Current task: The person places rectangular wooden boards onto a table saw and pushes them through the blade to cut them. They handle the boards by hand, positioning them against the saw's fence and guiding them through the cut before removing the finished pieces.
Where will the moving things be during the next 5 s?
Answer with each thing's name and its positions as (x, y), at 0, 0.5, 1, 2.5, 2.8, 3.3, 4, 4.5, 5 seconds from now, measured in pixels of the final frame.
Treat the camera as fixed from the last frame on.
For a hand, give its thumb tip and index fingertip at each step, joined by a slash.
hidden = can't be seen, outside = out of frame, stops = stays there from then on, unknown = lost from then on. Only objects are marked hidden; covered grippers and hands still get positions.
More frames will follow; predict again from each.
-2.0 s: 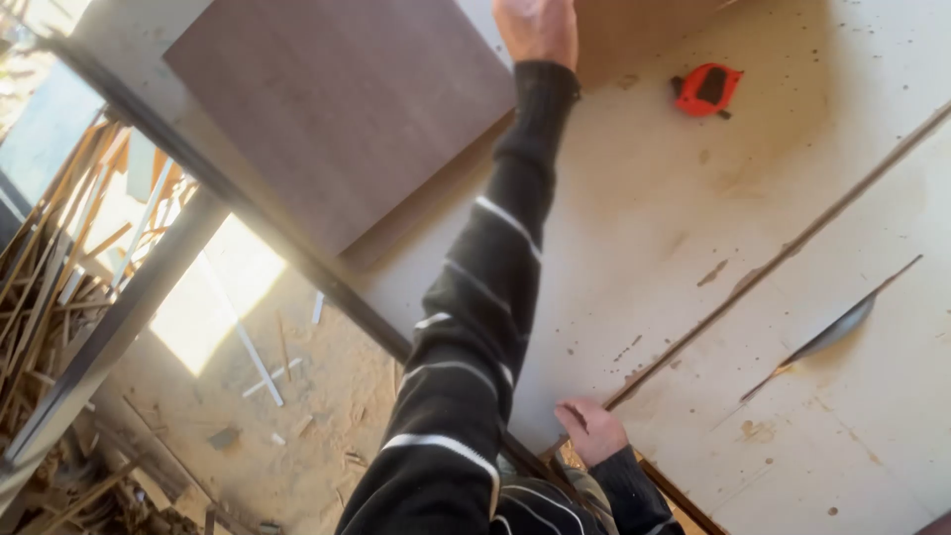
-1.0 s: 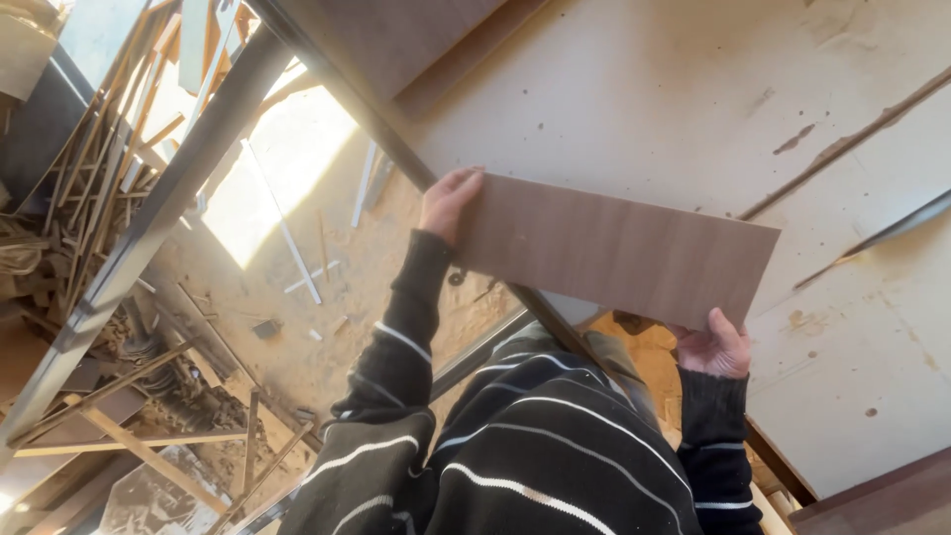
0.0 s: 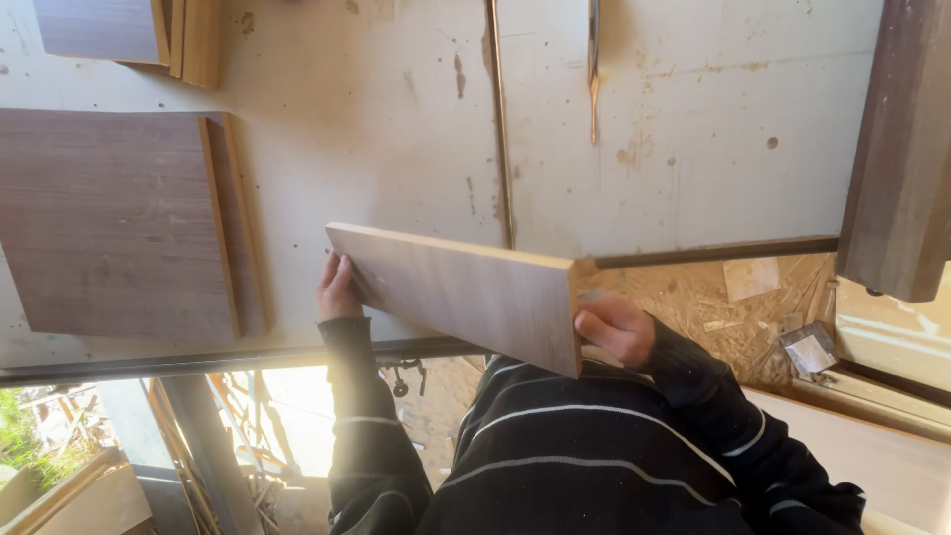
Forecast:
narrow brown wooden board: (458, 294) (482, 288) (460, 234) (452, 272) (458, 253) (465, 194) (460, 277) stops
left hand: (344, 259)/(340, 241) (359, 266)/(346, 248) (395, 254)/(430, 230) (303, 209)/(289, 173) (376, 236)/(300, 171) (543, 301)/(405, 229) (484, 336)/(516, 264) (522, 290)/(490, 238) (495, 254)/(462, 228)
right hand: (579, 318)/(565, 332) (577, 299)/(560, 283) (565, 325)/(549, 291) (516, 331)/(500, 300) (513, 310)/(513, 278) (514, 295)/(530, 294) (579, 281)/(567, 277) (562, 297)/(567, 299) (571, 296)/(572, 293)

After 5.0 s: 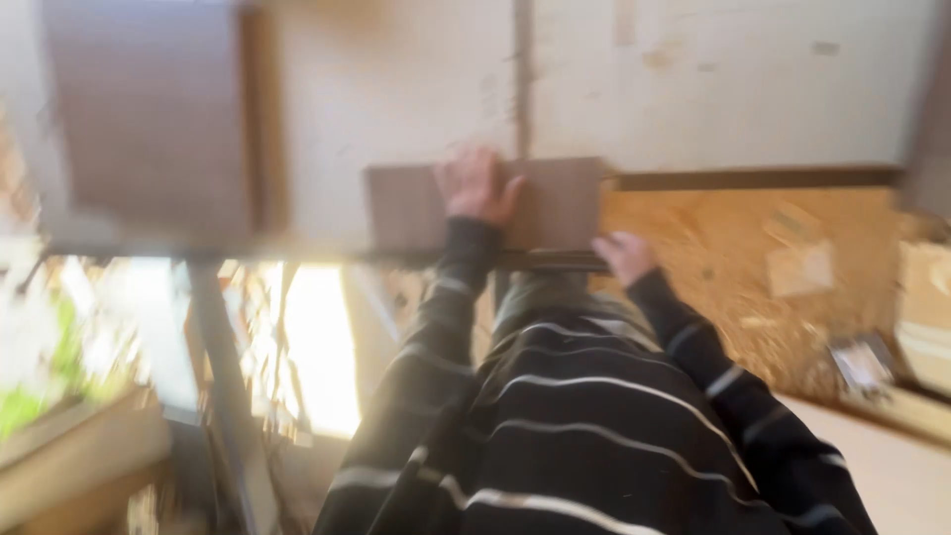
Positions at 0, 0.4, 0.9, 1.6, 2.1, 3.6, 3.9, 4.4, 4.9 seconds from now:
narrow brown wooden board: (484, 205) (502, 183) (481, 198) (470, 197) (471, 190) (473, 182) (472, 181) stops
white sliding saw table with metal fence: (334, 89) (334, 89) (336, 99) (319, 64) (300, 38) (301, 40) (302, 39) (301, 24) (295, 9)
left hand: (523, 179)/(492, 147) (538, 170)/(500, 134) (512, 168)/(492, 147) (504, 163)/(481, 143) (506, 155)/(485, 136) (509, 146)/(488, 128) (510, 146)/(487, 127) (502, 139)/(478, 121) (502, 139)/(483, 125)
right hand: (600, 242)/(602, 242) (569, 225)/(578, 201) (514, 227)/(517, 197) (508, 216)/(528, 180) (506, 208)/(529, 173) (507, 200)/(529, 165) (509, 199)/(529, 163) (501, 199)/(525, 165) (498, 197)/(520, 162)

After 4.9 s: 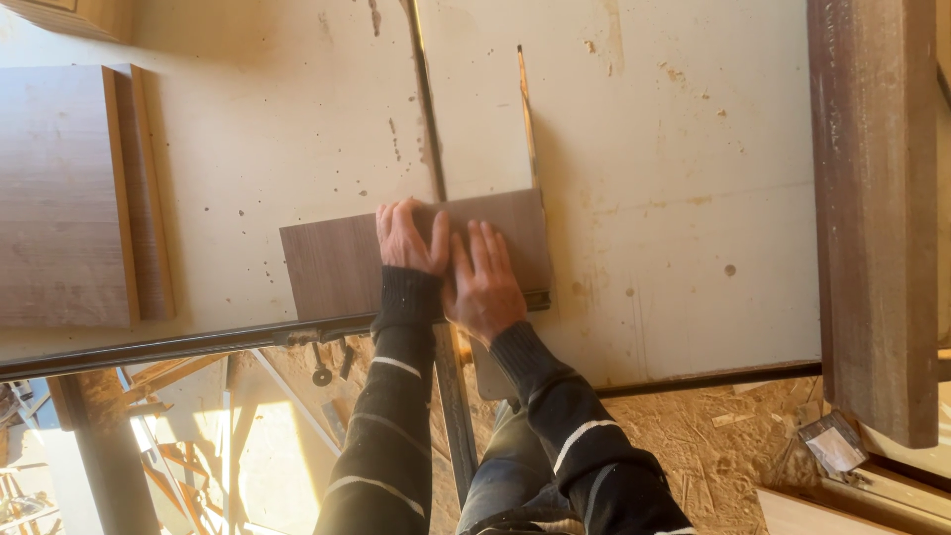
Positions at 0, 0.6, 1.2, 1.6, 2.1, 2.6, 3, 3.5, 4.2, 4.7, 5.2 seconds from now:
narrow brown wooden board: (415, 256) (416, 248) (410, 239) (406, 239) (403, 234) (398, 252) (406, 321) (416, 371) (446, 377) (459, 381) (583, 412)
white sliding saw table with metal fence: (235, 141) (235, 141) (234, 169) (234, 188) (230, 202) (207, 205) (209, 238) (240, 256) (278, 267) stops
left hand: (441, 217)/(420, 207) (441, 208)/(422, 202) (441, 197)/(421, 194) (439, 192)/(419, 193) (436, 189)/(416, 194) (433, 206)/(409, 206) (436, 278)/(414, 274) (450, 332)/(416, 314) (348, 366)/(309, 359) (348, 389)/(332, 386) (415, 470)/(447, 419)
right hand: (446, 274)/(462, 236) (448, 268)/(461, 229) (447, 256)/(457, 216) (442, 252)/(452, 214) (437, 250)/(452, 212) (429, 270)/(454, 233) (439, 341)/(456, 307) (539, 410)/(538, 399) (553, 393)/(542, 374) (569, 390)/(574, 395) (710, 411)/(687, 386)

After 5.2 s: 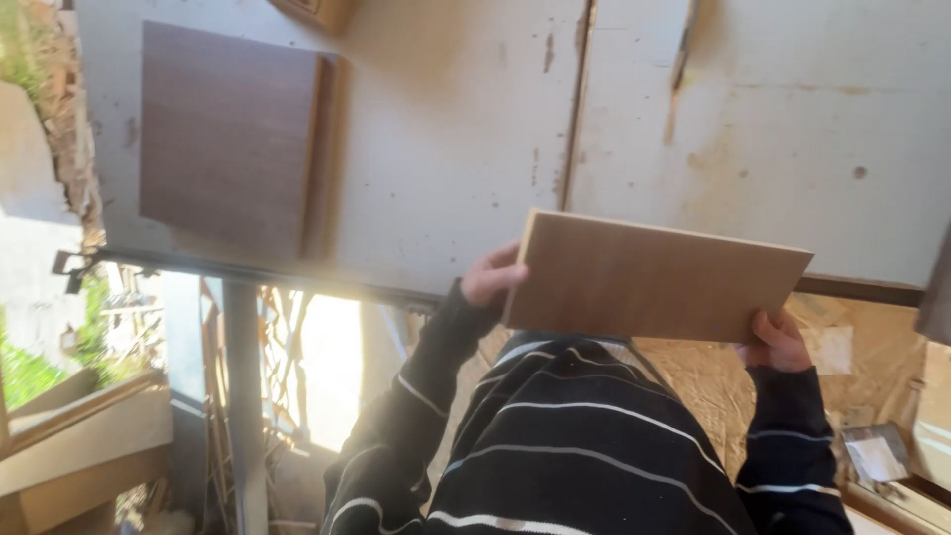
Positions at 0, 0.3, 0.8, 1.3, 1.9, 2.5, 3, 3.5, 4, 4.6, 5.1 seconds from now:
narrow brown wooden board: (654, 278) (696, 309) (704, 325) (703, 326) (683, 316) (684, 295) (688, 282) (740, 235) (820, 114) (695, 303) (739, 244)
left hand: (531, 267)/(550, 249) (670, 337)/(668, 270) (757, 333)/(726, 260) (718, 300)/(731, 237) (654, 265)/(679, 232) (619, 249)/(629, 246) (603, 275)/(600, 271) (612, 230)/(617, 235) (675, 129)/(684, 152) (638, 273)/(647, 301) (627, 258)/(579, 232)
right hand: (759, 310)/(742, 290) (771, 312)/(746, 285) (736, 292)/(700, 273) (752, 309)/(728, 289) (747, 311)/(735, 294) (756, 317)/(750, 299) (782, 304)/(782, 295) (756, 259)/(746, 230) (844, 154)/(820, 121) (762, 349)/(745, 311) (759, 275)/(739, 238)

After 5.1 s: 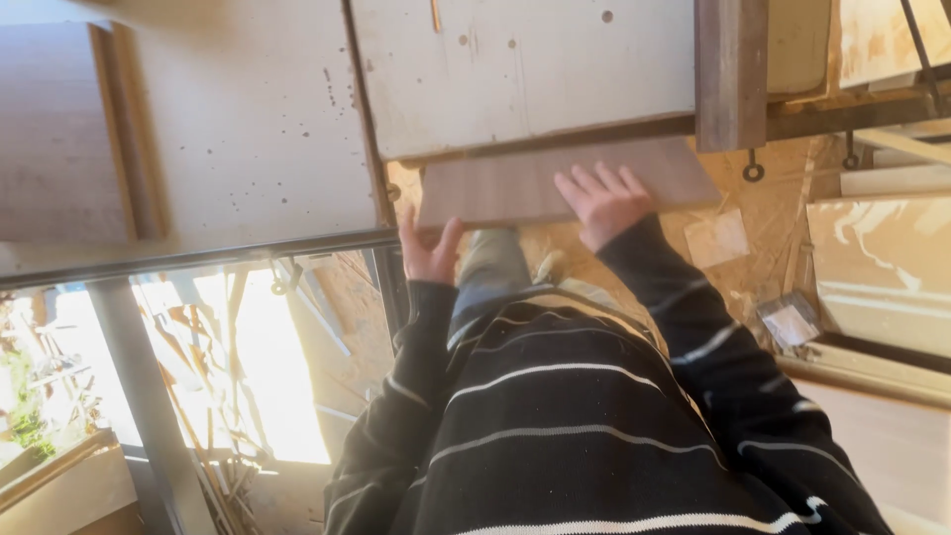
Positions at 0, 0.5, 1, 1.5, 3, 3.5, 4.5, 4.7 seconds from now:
narrow brown wooden board: (562, 181) (591, 116) (595, 66) (585, 65) (569, 69) (568, 122) (485, 132) (485, 152)
left hand: (454, 219)/(415, 203) (488, 180)/(459, 147) (487, 133)/(462, 104) (486, 135)/(462, 109) (569, 125)/(545, 71) (562, 171)/(583, 181) (419, 224)/(456, 209) (425, 217)/(432, 210)
right hand: (592, 207)/(563, 176) (613, 151)/(574, 118) (575, 134)/(582, 58) (568, 118)/(585, 25) (556, 94)/(581, 20) (556, 147)/(586, 82) (498, 158)/(489, 159) (485, 192)/(477, 193)

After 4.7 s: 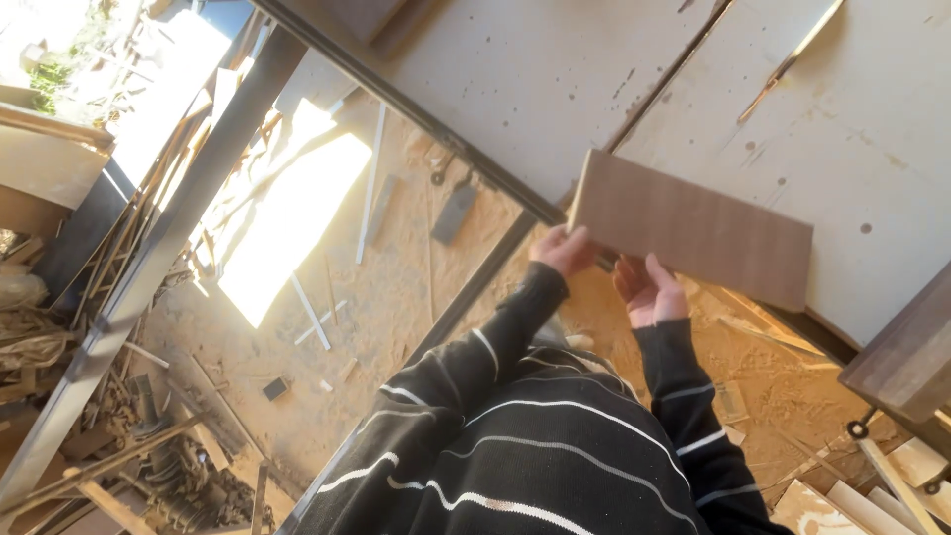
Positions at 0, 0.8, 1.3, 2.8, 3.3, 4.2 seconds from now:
narrow brown wooden board: (692, 227) (645, 211) (602, 232) (595, 197) (610, 191) (643, 214)
left hand: (590, 231)/(592, 226) (531, 164)/(526, 151) (514, 180)/(483, 186) (501, 171)/(492, 147) (542, 226)/(544, 214) (535, 264)/(524, 267)
right hand: (659, 257)/(648, 250) (714, 292)/(711, 282) (662, 300)/(669, 297) (646, 286)/(647, 283) (674, 279)/(672, 274) (686, 283)/(690, 270)

